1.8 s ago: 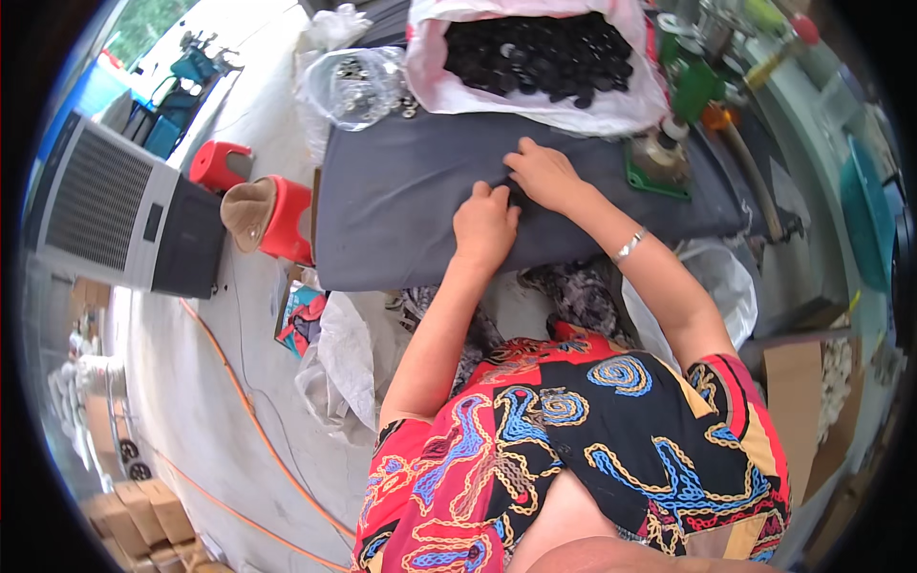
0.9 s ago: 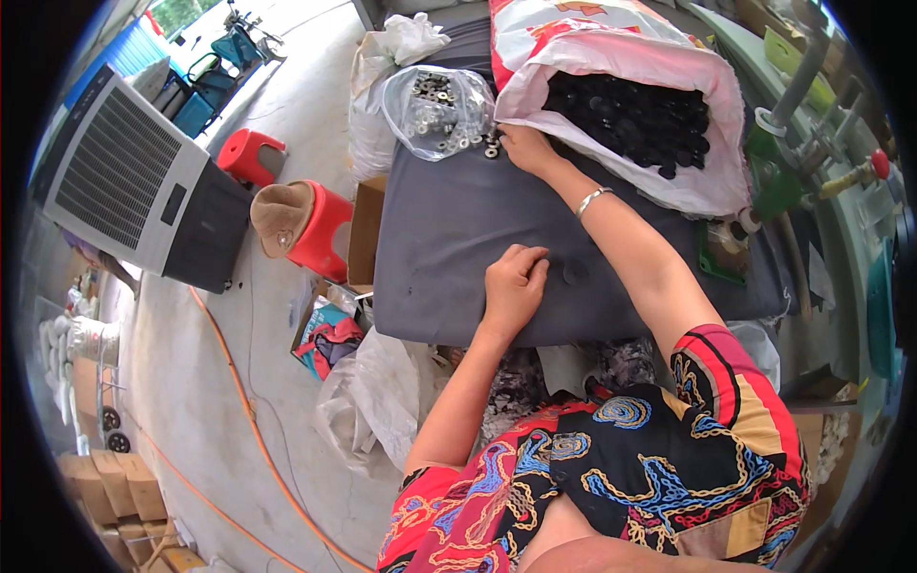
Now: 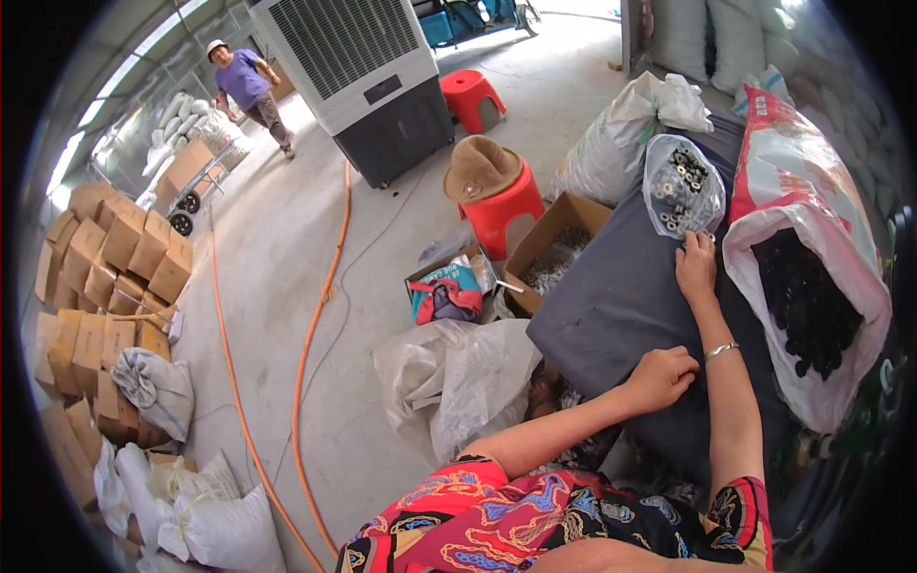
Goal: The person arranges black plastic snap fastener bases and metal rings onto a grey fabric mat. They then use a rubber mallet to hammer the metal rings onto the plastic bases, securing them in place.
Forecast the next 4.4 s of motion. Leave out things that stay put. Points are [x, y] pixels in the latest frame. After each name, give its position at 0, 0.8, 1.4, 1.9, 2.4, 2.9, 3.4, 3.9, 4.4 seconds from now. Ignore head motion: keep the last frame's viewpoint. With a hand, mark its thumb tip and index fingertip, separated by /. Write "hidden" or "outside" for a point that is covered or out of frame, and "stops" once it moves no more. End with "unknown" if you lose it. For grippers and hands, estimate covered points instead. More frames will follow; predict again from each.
left hand: [688, 377]/[693, 368] [659, 246]/[665, 235] [673, 244]/[679, 228] [675, 246]/[681, 241] [672, 246]/[678, 243] [673, 250]/[672, 245] [663, 237]/[670, 229] stops
right hand: [680, 251]/[688, 231] [689, 247]/[699, 235] [688, 248]/[699, 232] [698, 247]/[701, 235] [691, 241]/[693, 228] [691, 239]/[698, 241] [687, 240]/[688, 227] [692, 242]/[697, 237] [695, 255]/[697, 249]

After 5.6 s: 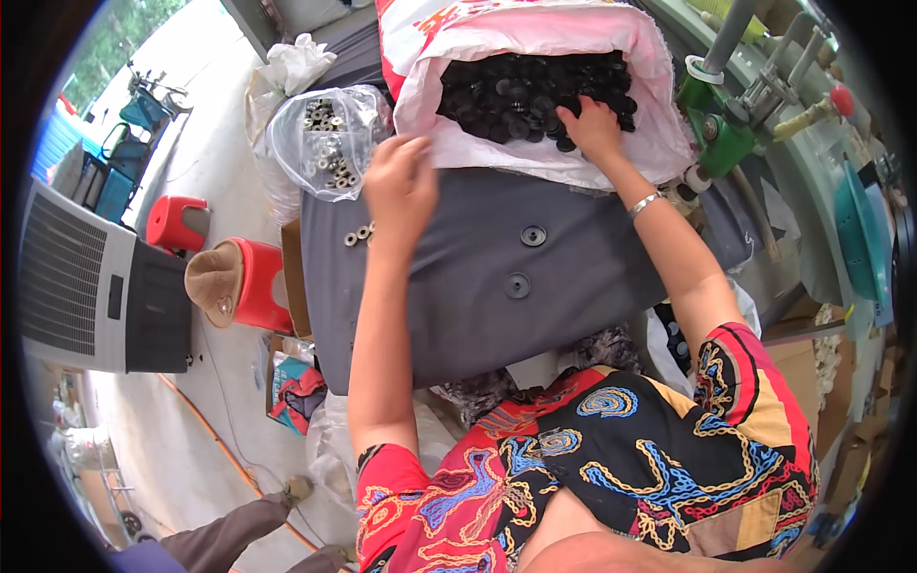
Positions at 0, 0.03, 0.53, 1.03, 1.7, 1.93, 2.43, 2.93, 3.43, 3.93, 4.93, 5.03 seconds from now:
handful of black plastic discs: hidden hidden [544, 116] [507, 98] [498, 156] [530, 209] [533, 256] [534, 263] [566, 248] stops
black plastic disc: hidden hidden hidden hidden hidden hidden hidden hidden [424, 264] [416, 284] [396, 289] [396, 289]
black plastic disc: hidden hidden hidden hidden hidden hidden hidden [450, 235] [446, 262] [427, 283] stops
black plastic disc: hidden hidden hidden hidden hidden hidden hidden hidden hidden [472, 277] [449, 317] [449, 317]
left hand: [420, 154]/[423, 136] [444, 145]/[448, 127] [531, 121]/[513, 103] [524, 101]/[513, 98] [554, 167]/[539, 148] [528, 198]/[523, 188] [491, 225]/[484, 212] [447, 245]/[437, 254] [439, 263]/[420, 243] [427, 286]/[418, 257] [342, 253]/[342, 249] [343, 253]/[343, 250]
right hand: [558, 111]/[581, 100] [557, 111]/[580, 99] [552, 117]/[570, 104] [536, 95]/[534, 89] [522, 147]/[513, 133] [536, 191]/[529, 184] [546, 217]/[547, 210] [557, 226]/[560, 201] [494, 262]/[479, 245] [479, 279]/[473, 265] [466, 231]/[459, 212] [471, 240]/[461, 223]

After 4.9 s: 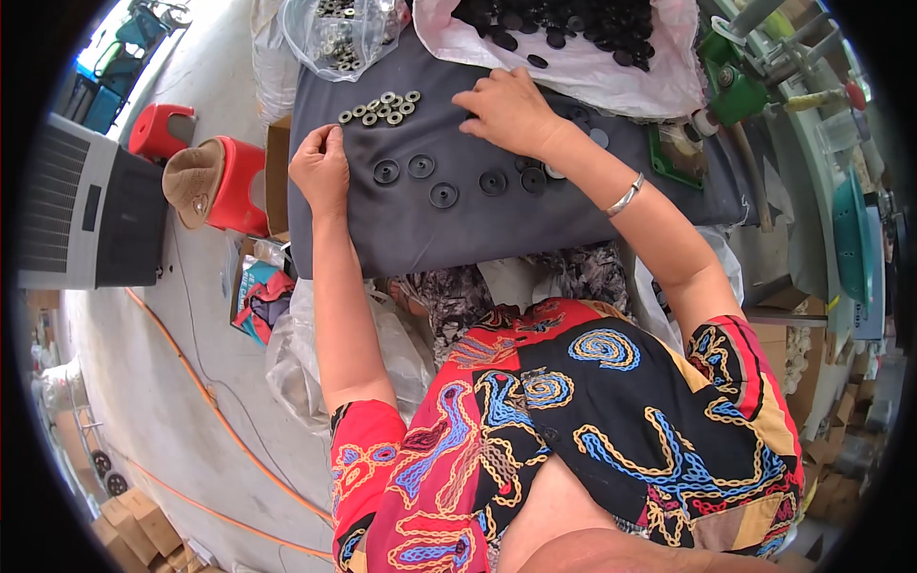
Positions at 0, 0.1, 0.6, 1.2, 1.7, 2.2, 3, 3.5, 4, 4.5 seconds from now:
black plastic disc: [444, 195] [444, 195] [444, 195] [444, 195] [444, 195] [444, 195] [444, 195] [444, 195] [444, 195] [423, 190]
black plastic disc: [493, 182] [493, 182] [490, 183] [484, 209] stops
black plastic disc: hidden hidden hidden hidden hidden [506, 130] [475, 129] stops
right hand: [470, 122]/[466, 104] [474, 134]/[466, 116] [496, 187]/[488, 162] [510, 139]/[505, 122] [458, 167]/[470, 158] [505, 136]/[502, 123] [460, 95]/[468, 89] [516, 126]/[508, 108] [509, 212]/[508, 199] [412, 212]/[419, 153]

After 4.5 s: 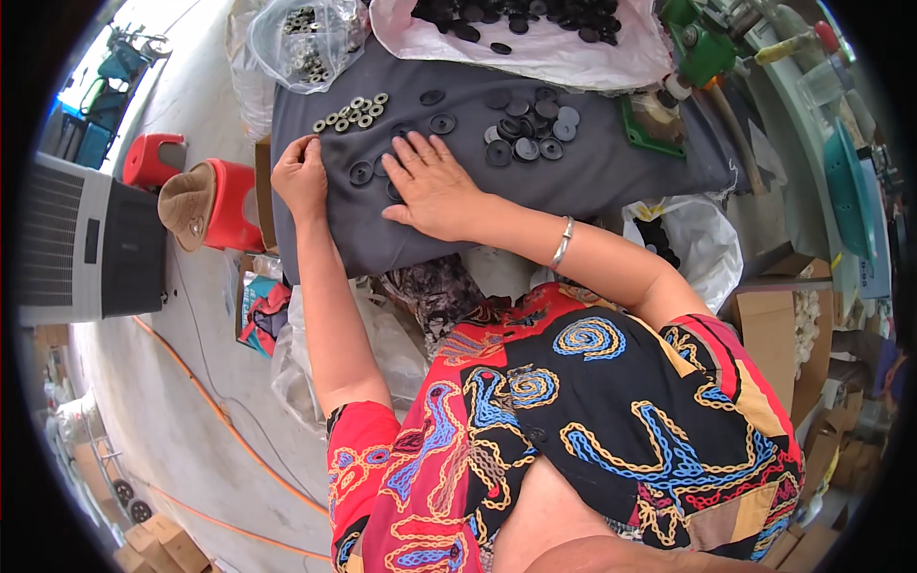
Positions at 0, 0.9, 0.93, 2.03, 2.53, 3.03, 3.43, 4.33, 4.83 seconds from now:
black plastic disc: [457, 188] [429, 192] stops
black plastic disc: hidden hidden hidden hidden [536, 153] [529, 151] [517, 167] [504, 187] [504, 187]
right hand: [389, 213]/[390, 155] [480, 171]/[474, 143] [486, 160]/[480, 137] [517, 132]/[501, 119] [529, 135]/[515, 114] [536, 154]/[529, 142] [518, 166]/[509, 156] [502, 122]/[497, 107] [461, 111]/[460, 101]

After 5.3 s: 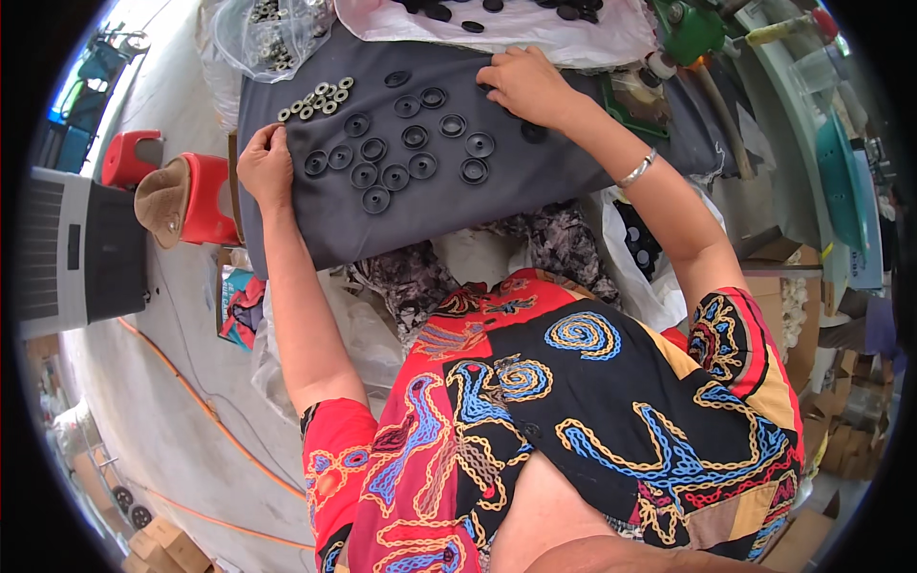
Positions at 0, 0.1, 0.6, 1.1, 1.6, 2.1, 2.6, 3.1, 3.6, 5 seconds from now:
right hand: [490, 95]/[485, 80] [480, 91]/[478, 78] [457, 71]/[447, 67] [524, 119]/[518, 96] [507, 105]/[501, 89] [517, 84]/[519, 78] [537, 84]/[533, 74] [531, 129]/[532, 113] [546, 117]/[541, 102] [559, 101]/[567, 100]

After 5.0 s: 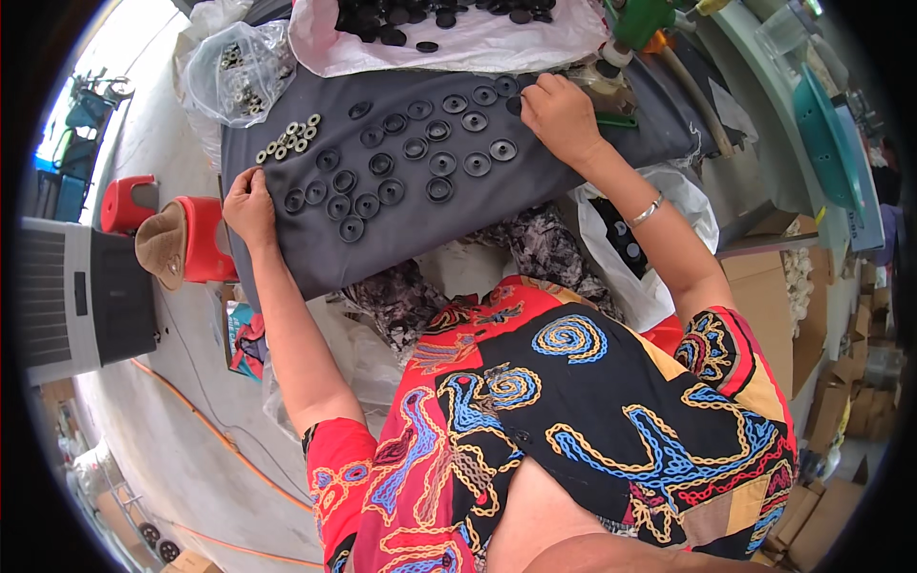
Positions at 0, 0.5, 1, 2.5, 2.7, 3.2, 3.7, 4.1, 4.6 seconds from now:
left hand: [257, 169]/[256, 166] [258, 170]/[257, 166] [258, 170]/[258, 166] [286, 159]/[285, 138] [312, 133]/[321, 110] [315, 128]/[317, 106] [257, 123]/[249, 107] [234, 160]/[232, 153] [231, 157]/[231, 149]
right hand: [524, 106]/[532, 103] [539, 111]/[532, 103] [531, 100]/[529, 98] [444, 55]/[444, 54] [455, 59]/[450, 54] [357, 104]/[337, 88] [336, 127]/[329, 119] [401, 27]/[410, 19] [411, 32]/[405, 19]

